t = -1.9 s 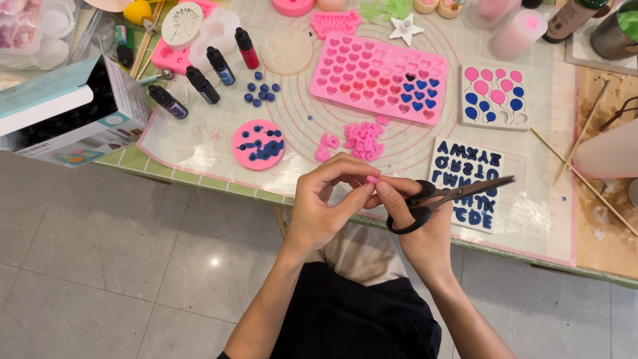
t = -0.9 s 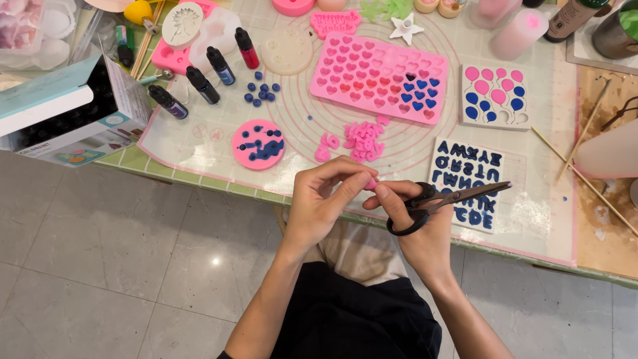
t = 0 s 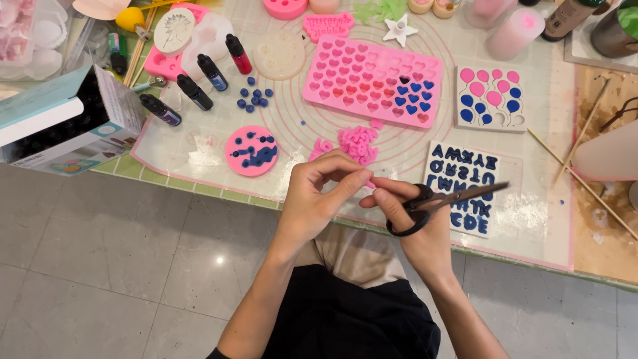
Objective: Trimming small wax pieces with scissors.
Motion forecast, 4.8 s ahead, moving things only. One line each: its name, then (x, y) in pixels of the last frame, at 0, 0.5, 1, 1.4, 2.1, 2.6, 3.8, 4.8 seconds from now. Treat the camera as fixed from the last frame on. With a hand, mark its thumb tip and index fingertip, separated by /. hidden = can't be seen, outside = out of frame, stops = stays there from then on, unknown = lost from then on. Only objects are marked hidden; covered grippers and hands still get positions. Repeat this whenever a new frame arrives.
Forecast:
black-handled scissors: (441, 200) (427, 217) (423, 220) (442, 200) (435, 193) (437, 192) (381, 216) (409, 197)
tiny pink wax piece: (370, 184) (374, 182) (377, 180) (377, 184) (374, 189) (371, 192) (298, 121) (296, 118)
left hand: (365, 177)/(370, 177) (373, 176)/(377, 173) (372, 186)/(374, 174) (367, 182)/(372, 178) (370, 190)/(375, 187) (369, 181)/(373, 184) (300, 114)/(294, 111) (291, 113)/(288, 111)
right hand: (381, 193)/(373, 183) (375, 195)/(378, 183) (380, 194)/(382, 179) (379, 191)/(372, 185) (373, 200)/(369, 198) (376, 200)/(371, 198) (369, 241)/(381, 243) (393, 221)/(376, 222)

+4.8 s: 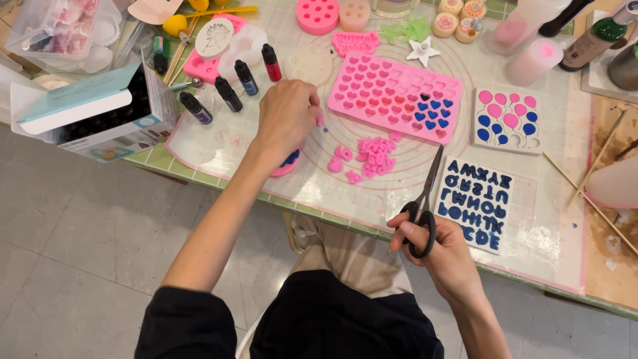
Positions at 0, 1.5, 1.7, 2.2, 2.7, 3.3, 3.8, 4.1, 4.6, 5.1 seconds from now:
black-handled scissors: (424, 202) (434, 179) (434, 181) (438, 188) (424, 196) (465, 185) (478, 184) (456, 191) (454, 197) (410, 215)
pink U-shaped wax letter: (335, 166) (396, 195) (393, 202) (406, 202) (410, 198) (438, 194) (434, 190) (406, 191) (401, 193) (407, 174)
small pink wax letter: (343, 153) (383, 198) (383, 202) (392, 201) (396, 195) (375, 175) (375, 187) (359, 163) stops
left hand: (315, 116)/(313, 114) (380, 200)/(389, 189) (381, 203)/(391, 188) (392, 205)/(401, 188) (391, 195)/(395, 184) (384, 183)/(388, 170) (401, 187)/(395, 180) (408, 206)/(407, 197) (398, 204)/(397, 198) (394, 181)/(401, 176)
right hand: (407, 224)/(390, 224) (401, 199)/(396, 198) (405, 201)/(398, 204) (408, 206)/(399, 201) (399, 203)/(403, 197) (422, 196)/(423, 192) (438, 189)/(430, 191) (417, 195)/(410, 191) (408, 205)/(408, 200) (405, 243)/(384, 243)

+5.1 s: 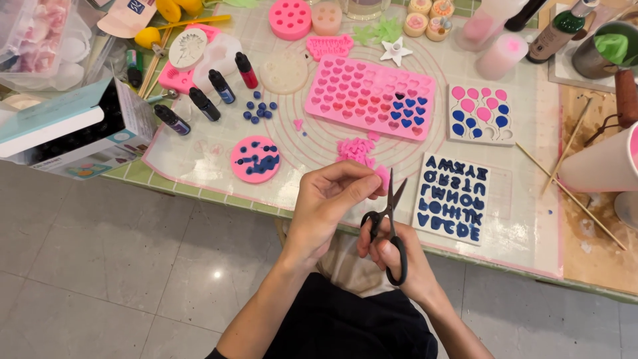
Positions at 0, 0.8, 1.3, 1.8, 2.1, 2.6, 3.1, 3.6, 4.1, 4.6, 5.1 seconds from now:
black-handled scissors: (390, 217) (392, 217) (394, 224) (396, 235) (395, 234) (392, 230) (394, 227) (398, 233) (399, 242) (401, 236) (394, 230)
pink U-shaped wax letter: (382, 177) (390, 181) (386, 184) (377, 195) (374, 193) (372, 186) (379, 191) (376, 195) (369, 204) (376, 191) (378, 183)
left hand: (371, 185)/(377, 180) (382, 190)/(384, 185) (376, 189)/(380, 184) (367, 194)/(369, 192) (366, 198)/(371, 194) (370, 193)/(374, 192) (377, 198)/(380, 198) (374, 199)/(377, 201) (366, 211)/(367, 213) (375, 204)/(380, 202) (374, 187)/(378, 188)
right hand: (385, 246)/(368, 247) (379, 242)/(381, 252) (381, 244)/(388, 258) (385, 258)/(406, 273) (380, 257)/(403, 274) (379, 254)/(390, 265) (382, 248)/(391, 260) (389, 254)/(404, 270) (391, 266)/(415, 281) (385, 258)/(409, 277) (384, 245)/(390, 265)

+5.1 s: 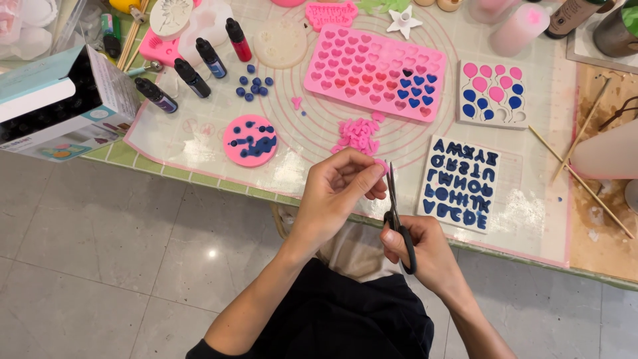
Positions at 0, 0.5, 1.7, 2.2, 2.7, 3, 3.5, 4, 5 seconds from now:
black-handled scissors: (395, 215) (397, 214) (396, 222) (398, 227) (394, 219) (409, 196) (423, 173) (440, 177) (453, 188)
pink U-shaped wax letter: (381, 167) (380, 170) (374, 180) (370, 190) (362, 178) (358, 174) (371, 206) (386, 190) (393, 184)
left hand: (377, 171)/(381, 172) (375, 173)/(378, 174) (371, 185)/(371, 190) (367, 191)/(368, 194) (358, 178)/(360, 179) (352, 174)/(357, 172) (368, 200)/(371, 187) (375, 198)/(382, 186) (368, 206)/(374, 184)
right hand: (384, 231)/(389, 252) (383, 229)/(396, 251) (386, 244)/(412, 261) (384, 248)/(404, 263) (421, 228)/(413, 260) (409, 210)/(389, 243) (384, 200)/(380, 205) (390, 196)/(384, 200) (401, 189)/(395, 194)

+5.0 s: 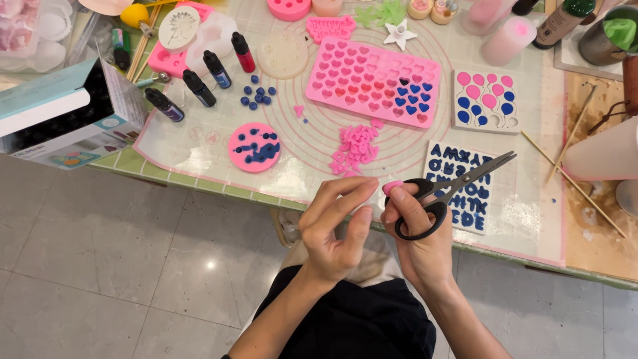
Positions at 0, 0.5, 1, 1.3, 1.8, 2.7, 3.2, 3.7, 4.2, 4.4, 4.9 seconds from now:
black-handled scissors: (449, 189) (449, 189) (436, 179) (444, 184) (444, 182) (448, 186) (450, 188) (444, 190) (422, 203) (412, 211) (406, 210)
pink U-shaped wax letter: (392, 186) (395, 185) (385, 192) (388, 186) (389, 197) (386, 188) (391, 184) (374, 181) (297, 132) (296, 131) (296, 127)
left hand: (368, 206)/(374, 185) (376, 210)/(385, 187) (380, 200)/(384, 187) (375, 189)/(381, 182) (378, 197)/(379, 195) (376, 191)/(377, 186) (371, 185)/(374, 167) (367, 188)/(367, 168) (294, 137)/(289, 133) (293, 131)/(288, 131) (290, 123)/(288, 122)
right hand: (400, 191)/(393, 196) (401, 192)/(395, 201) (392, 198)/(387, 202) (390, 198)/(384, 188) (398, 200)/(392, 199) (405, 190)/(393, 195) (406, 189)/(399, 192) (402, 191)/(391, 190) (386, 211)/(381, 212) (373, 223)/(371, 227) (387, 224)/(403, 216)

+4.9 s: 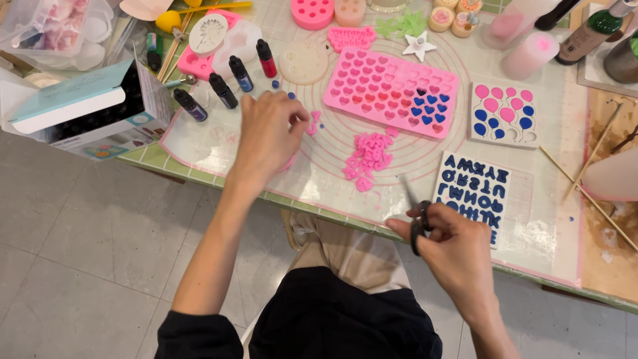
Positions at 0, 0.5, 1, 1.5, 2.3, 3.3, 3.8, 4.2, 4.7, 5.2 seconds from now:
black-handled scissors: (416, 213) (453, 211) (438, 212) (398, 227) (394, 222) (399, 224) (404, 229) (408, 229) stops
small pink wax letter: (352, 171) (350, 168) (355, 172) (370, 165) (390, 168) (389, 172) (375, 178) (376, 181) stops
left hand: (305, 125)/(304, 124) (349, 180)/(345, 166) (350, 181)/(349, 172) (361, 161)/(356, 150) (380, 165)/(371, 154) (382, 168)/(373, 158) (372, 163)/(371, 147) (378, 171)/(379, 158) stops
right hand: (396, 226)/(413, 220) (413, 223)/(423, 228) (402, 227)/(410, 230) (386, 248)/(387, 252) (377, 242)/(387, 250) (381, 243)/(398, 258) (392, 254)/(411, 263) (395, 253)/(423, 263) (397, 253)/(429, 264) (397, 251)/(433, 263)

